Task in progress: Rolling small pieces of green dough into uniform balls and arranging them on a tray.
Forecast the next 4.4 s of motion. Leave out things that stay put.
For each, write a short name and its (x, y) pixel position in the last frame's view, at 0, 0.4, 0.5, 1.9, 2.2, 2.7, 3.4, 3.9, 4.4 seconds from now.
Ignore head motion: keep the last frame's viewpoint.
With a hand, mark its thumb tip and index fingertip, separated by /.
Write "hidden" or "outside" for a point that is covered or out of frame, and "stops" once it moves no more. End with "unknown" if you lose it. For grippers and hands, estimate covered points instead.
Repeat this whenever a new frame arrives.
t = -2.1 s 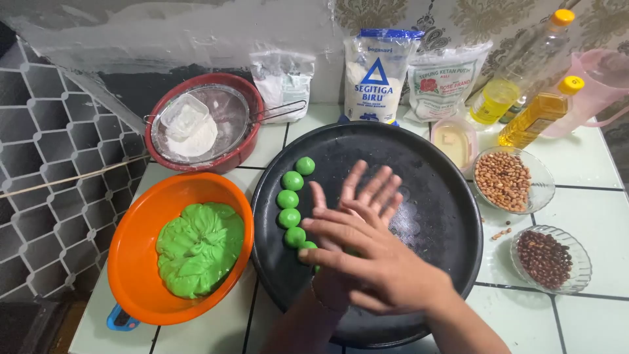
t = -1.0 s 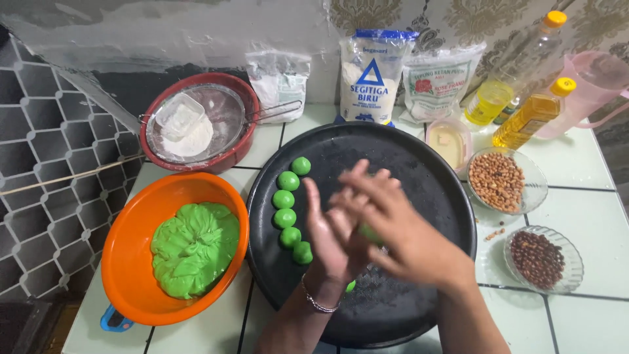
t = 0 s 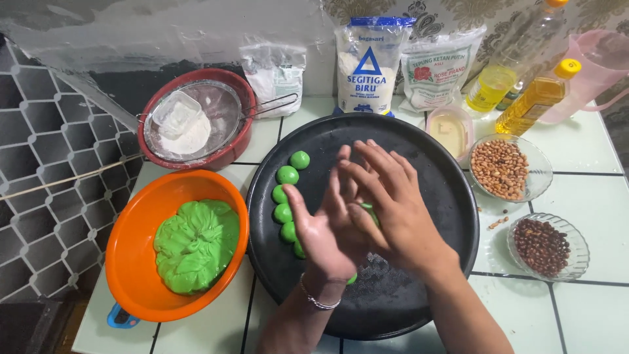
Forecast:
green dough ball: (370, 214) (367, 223) (363, 224) (347, 230) (354, 226) (357, 222) (361, 216) hidden hidden
left hand: (288, 186)/(343, 149) (278, 197)/(334, 150) (276, 191)/(330, 149) (329, 190)/(374, 163) (290, 177)/(357, 151) (313, 184)/(365, 161) (295, 178)/(357, 154) (287, 180)/(344, 151) (315, 181)/(372, 159)
right hand: (352, 207)/(345, 167) (353, 227)/(345, 175) (343, 249)/(323, 210) (318, 265)/(299, 224) (342, 267)/(311, 219) (326, 284)/(296, 243) (355, 231)/(338, 180) (342, 270)/(319, 223) (326, 287)/(300, 244)

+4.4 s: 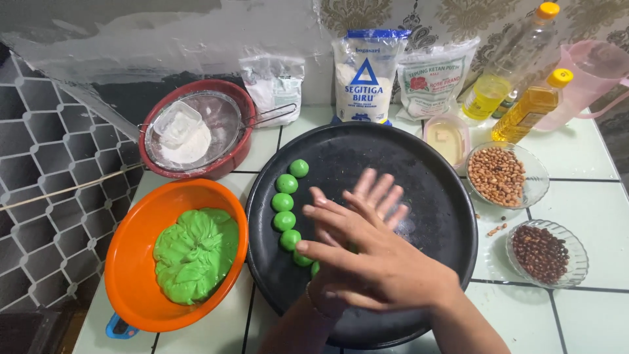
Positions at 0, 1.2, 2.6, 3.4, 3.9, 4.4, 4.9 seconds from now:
green dough ball: hidden (343, 245) hidden hidden (360, 236) (356, 244) (353, 239)
left hand: (315, 189)/(370, 167) (291, 190)/(353, 155) (309, 195)/(373, 175) (328, 195)/(378, 171) (310, 185)/(381, 164) (295, 186)/(359, 161) (290, 196)/(347, 158)
right hand: (326, 294)/(300, 251) (326, 284)/(299, 245) (331, 247)/(320, 211) (329, 262)/(306, 224) (334, 236)/(329, 183) (341, 256)/(324, 212) (324, 287)/(297, 256)

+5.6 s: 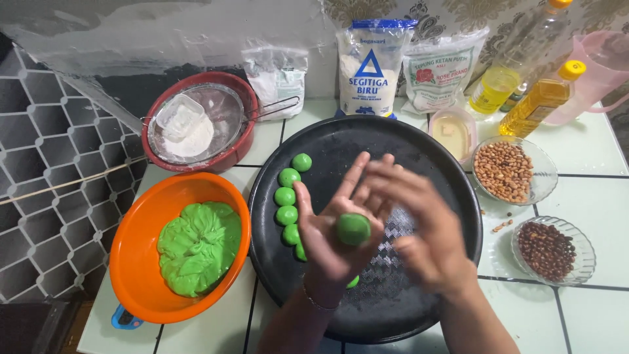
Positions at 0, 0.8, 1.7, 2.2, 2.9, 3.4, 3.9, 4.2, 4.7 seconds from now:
green dough ball: (353, 229) (376, 233) (378, 235) (369, 225) (373, 227) (365, 230) (357, 244) (370, 235) (373, 227)
left hand: (296, 181)/(367, 153) (311, 191)/(381, 175) (291, 195)/(357, 160) (296, 191)/(360, 155) (299, 194)/(362, 160) (288, 190)/(353, 155) (290, 183)/(352, 157) (323, 186)/(396, 167) (308, 184)/(371, 159)
right hand: (402, 245)/(374, 187) (358, 240)/(347, 186) (364, 242)/(347, 196) (340, 260)/(325, 214) (360, 228)/(351, 173) (355, 234)/(341, 178) (351, 262)/(324, 214) (342, 236)/(336, 183) (352, 226)/(343, 176)

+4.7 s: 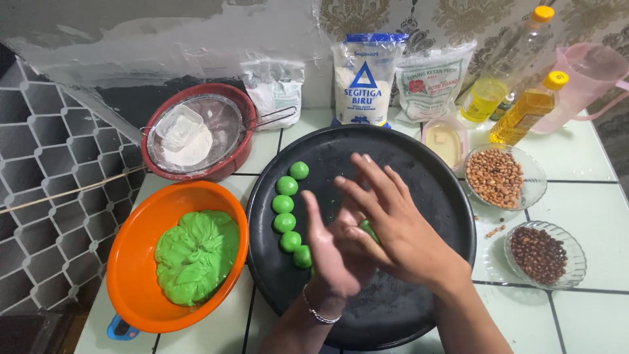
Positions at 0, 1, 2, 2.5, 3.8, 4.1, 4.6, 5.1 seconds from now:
green dough ball: (369, 231) (355, 245) (348, 253) (348, 251) (349, 259) (349, 245) (345, 249) (343, 255)
left hand: (305, 191)/(366, 167) (280, 194)/(343, 157) (305, 199)/(354, 170) (311, 199)/(360, 172) (300, 197)/(358, 167) (276, 195)/(331, 160) (289, 193)/(345, 164) (295, 199)/(348, 165)
right hand: (348, 230)/(338, 182) (339, 253)/(323, 204) (321, 297)/(294, 251) (321, 293)/(296, 250) (323, 304)/(296, 262) (338, 258)/(320, 214) (329, 288)/(298, 246) (322, 287)/(293, 259)

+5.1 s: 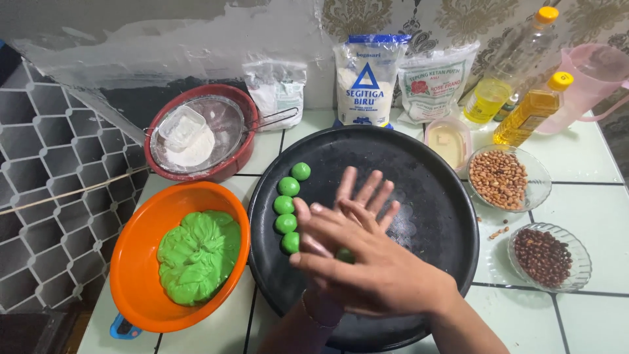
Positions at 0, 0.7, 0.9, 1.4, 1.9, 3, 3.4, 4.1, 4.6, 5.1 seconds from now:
green dough ball: (345, 256) (369, 228) (367, 231) (363, 237) (360, 244) (350, 249) (346, 251) (361, 254) (354, 244) (345, 253)
left hand: (297, 199)/(350, 166) (280, 195)/(349, 161) (320, 197)/(382, 170) (305, 198)/(355, 163) (304, 194)/(374, 163) (293, 201)/(352, 168) (286, 203)/(346, 165) (281, 198)/(350, 158) (287, 195)/(360, 163) (292, 199)/(352, 165)
right hand: (323, 288)/(295, 259) (345, 259)/(329, 218) (329, 298)/(304, 259) (331, 281)/(315, 225) (330, 249)/(338, 203) (331, 304)/(300, 258) (326, 301)/(296, 251) (337, 259)/(326, 216) (333, 274)/(309, 244) (327, 295)/(301, 258)

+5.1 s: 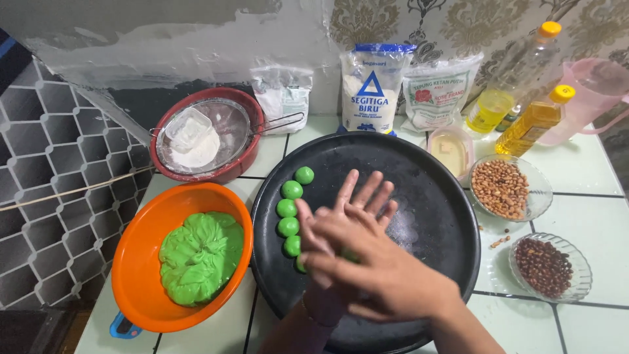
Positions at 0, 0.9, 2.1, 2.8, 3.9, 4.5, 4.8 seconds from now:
green dough ball: (349, 256) (350, 265) (364, 254) (362, 248) (363, 232) (359, 248) (342, 242)
left hand: (296, 201)/(356, 169) (305, 201)/(363, 171) (298, 201)/(365, 174) (303, 196)/(375, 170) (290, 202)/(346, 168) (308, 190)/(380, 172) (284, 193)/(354, 162)
right hand: (331, 297)/(306, 260) (327, 305)/(300, 270) (349, 256)/(330, 218) (334, 261)/(334, 206) (337, 266)/(316, 228) (375, 274)/(357, 207) (398, 249)/(388, 195)

